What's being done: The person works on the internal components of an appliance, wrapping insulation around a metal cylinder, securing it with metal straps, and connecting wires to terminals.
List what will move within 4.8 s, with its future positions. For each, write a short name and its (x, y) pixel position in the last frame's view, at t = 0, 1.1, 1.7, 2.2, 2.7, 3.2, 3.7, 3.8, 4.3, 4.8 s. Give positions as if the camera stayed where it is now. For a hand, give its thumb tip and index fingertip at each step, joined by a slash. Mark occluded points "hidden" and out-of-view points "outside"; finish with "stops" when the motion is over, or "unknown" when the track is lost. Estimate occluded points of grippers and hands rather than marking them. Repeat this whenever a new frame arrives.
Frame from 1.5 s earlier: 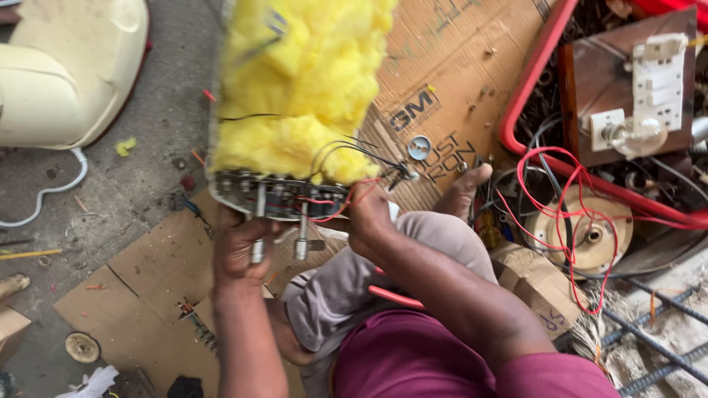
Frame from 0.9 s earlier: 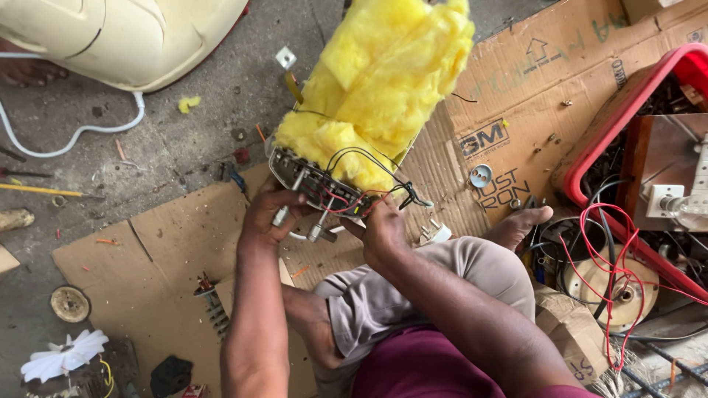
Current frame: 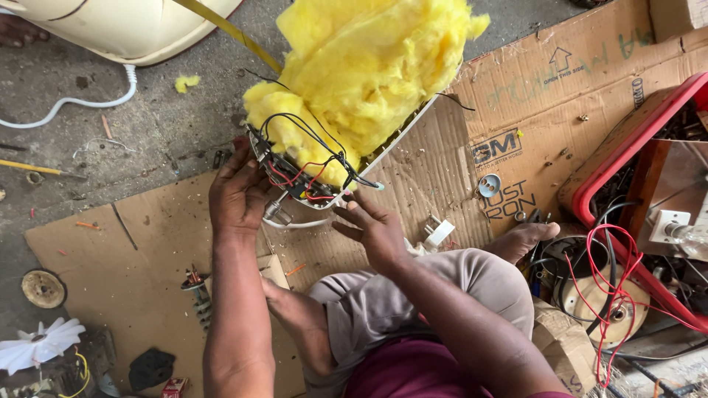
water heater with yellow insulation: (354, 94) (359, 98) (362, 118) (364, 104) (374, 85) (374, 85) (374, 92) (369, 96) stops
metal strap: (227, 30) (279, 34) (276, 61) (302, 79) (324, 94) (341, 106) (349, 115) (346, 115) (348, 112) (356, 110)
left hand: (251, 164)/(248, 143) (255, 158)/(247, 141) (267, 161)/(257, 143) (265, 163)/(257, 145) (271, 160)/(260, 140) (273, 154)/(260, 140) (271, 152)/(260, 141) stops
right hand: (357, 202)/(353, 190) (402, 174)/(391, 174) (265, 37)/(290, 44) (319, 21)/(327, 42) (342, 120)/(349, 117) (363, 136)/(367, 127) (382, 155)/(377, 140) (380, 151)/(374, 141) (377, 148)/(374, 137) (392, 152)/(388, 133)

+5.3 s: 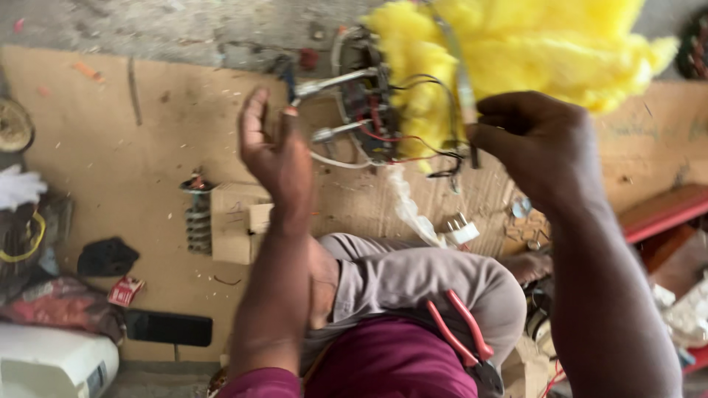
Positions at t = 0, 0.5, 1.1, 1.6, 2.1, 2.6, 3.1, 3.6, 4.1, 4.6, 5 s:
water heater with yellow insulation: (487, 61) (455, 58) (516, 61) (528, 91) (502, 79) (537, 98) (549, 98) (549, 92) (539, 86) (530, 68) (526, 72)
metal strap: (462, 77) hidden hidden (581, 72) (575, 52) (582, 130) (589, 143) (579, 137) (598, 103) (567, 85) (572, 73)
left hand: (296, 106)/(273, 86) (336, 123)/(337, 111) (344, 145)/(353, 130) (354, 164)/(364, 150) (367, 169)/(377, 153) (395, 189)/(403, 170) (407, 133)/(377, 84) (414, 120)/(416, 63) (423, 133)/(425, 80) (417, 131)/(412, 80) (414, 134)/(421, 81)
right hand: (476, 128)/(487, 102) (548, 118)/(547, 105) (498, 175)/(490, 174) (501, 212)/(487, 212) (433, 210)/(421, 194) (409, 174)/(405, 173) (422, 176)/(425, 172) (446, 170)/(451, 163) (476, 161)/(486, 161) (449, 194)/(434, 190) (454, 190)/(448, 189)

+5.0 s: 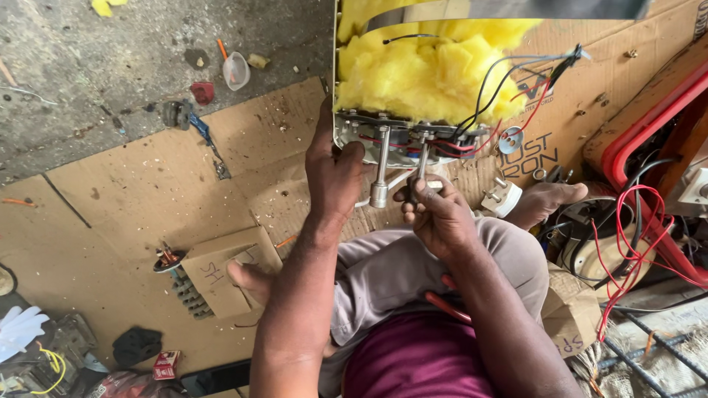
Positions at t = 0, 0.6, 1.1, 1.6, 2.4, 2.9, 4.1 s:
water heater with yellow insulation: (429, 44) (422, 38) (440, 26) (441, 24) (428, 42) (431, 48) (443, 38)
metal strap: (498, 8) (478, 24) outside (445, 1) (384, 13) (399, 23) (494, 22)
left hand: (352, 145)/(334, 89) (360, 146)/(339, 102) (365, 143)/(338, 98) (370, 148)/(345, 102) (365, 147)/(342, 105) (366, 148)/(351, 101) (370, 148)/(363, 129)
right hand: (421, 183)/(417, 182) (396, 177)/(395, 160) (425, 169)/(420, 181) (436, 148)/(433, 160) (428, 181)/(443, 159) (434, 181)/(452, 165) (418, 189)/(433, 176)

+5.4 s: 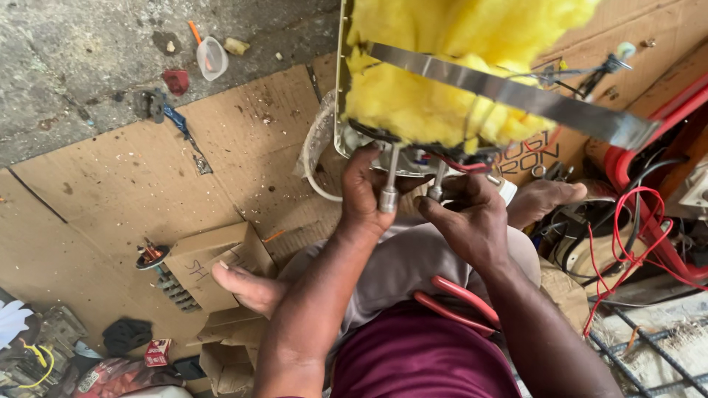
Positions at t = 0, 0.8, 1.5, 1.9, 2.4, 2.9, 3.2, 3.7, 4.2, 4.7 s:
water heater with yellow insulation: (456, 50) (412, 79) (441, 67) (448, 73) (436, 80) (449, 70) (444, 69) (446, 53) (471, 13) (443, 27)
metal strap: (503, 91) (492, 69) (481, 49) (533, 41) (520, 41) (512, 60) (507, 44) (502, 24) (565, 64) (527, 103)
left hand: (373, 145)/(392, 137) (355, 149)/(380, 141) (364, 146)/(378, 132) (371, 146)/(395, 139) (368, 148)/(394, 138) (365, 146)/(391, 134) (364, 145)/(391, 134) (362, 160)/(355, 123) (407, 190)/(360, 152) (403, 206)/(377, 170)
right hand: (429, 202)/(441, 189) (454, 160)/(445, 157) (460, 158)/(450, 160) (444, 212)/(460, 198) (407, 197)/(430, 205) (409, 203)/(431, 210) (405, 202)/(429, 213) (401, 211)/(424, 196) (454, 194)/(460, 183) (472, 204)/(479, 192)

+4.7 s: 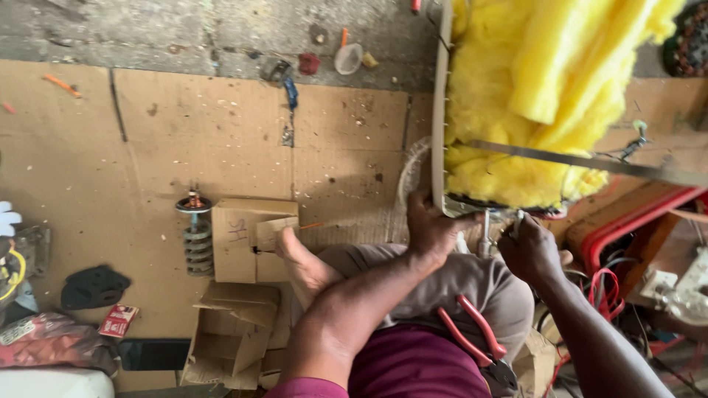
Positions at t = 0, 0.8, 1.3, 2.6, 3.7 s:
water heater with yellow insulation: (537, 94) (533, 99) (531, 101) (509, 94) (513, 78)
metal strap: (586, 163) (514, 113) (507, 106) (416, 80) (410, 20)
left hand: (483, 213)/(459, 182) (459, 193)/(446, 161) (464, 206)/(450, 187) (495, 217)/(456, 197) (466, 215)/(424, 184)
right hand: (505, 240)/(512, 231) (464, 242)/(482, 227) (574, 231)/(565, 219) (534, 202)/(524, 198) (575, 155)/(525, 153)

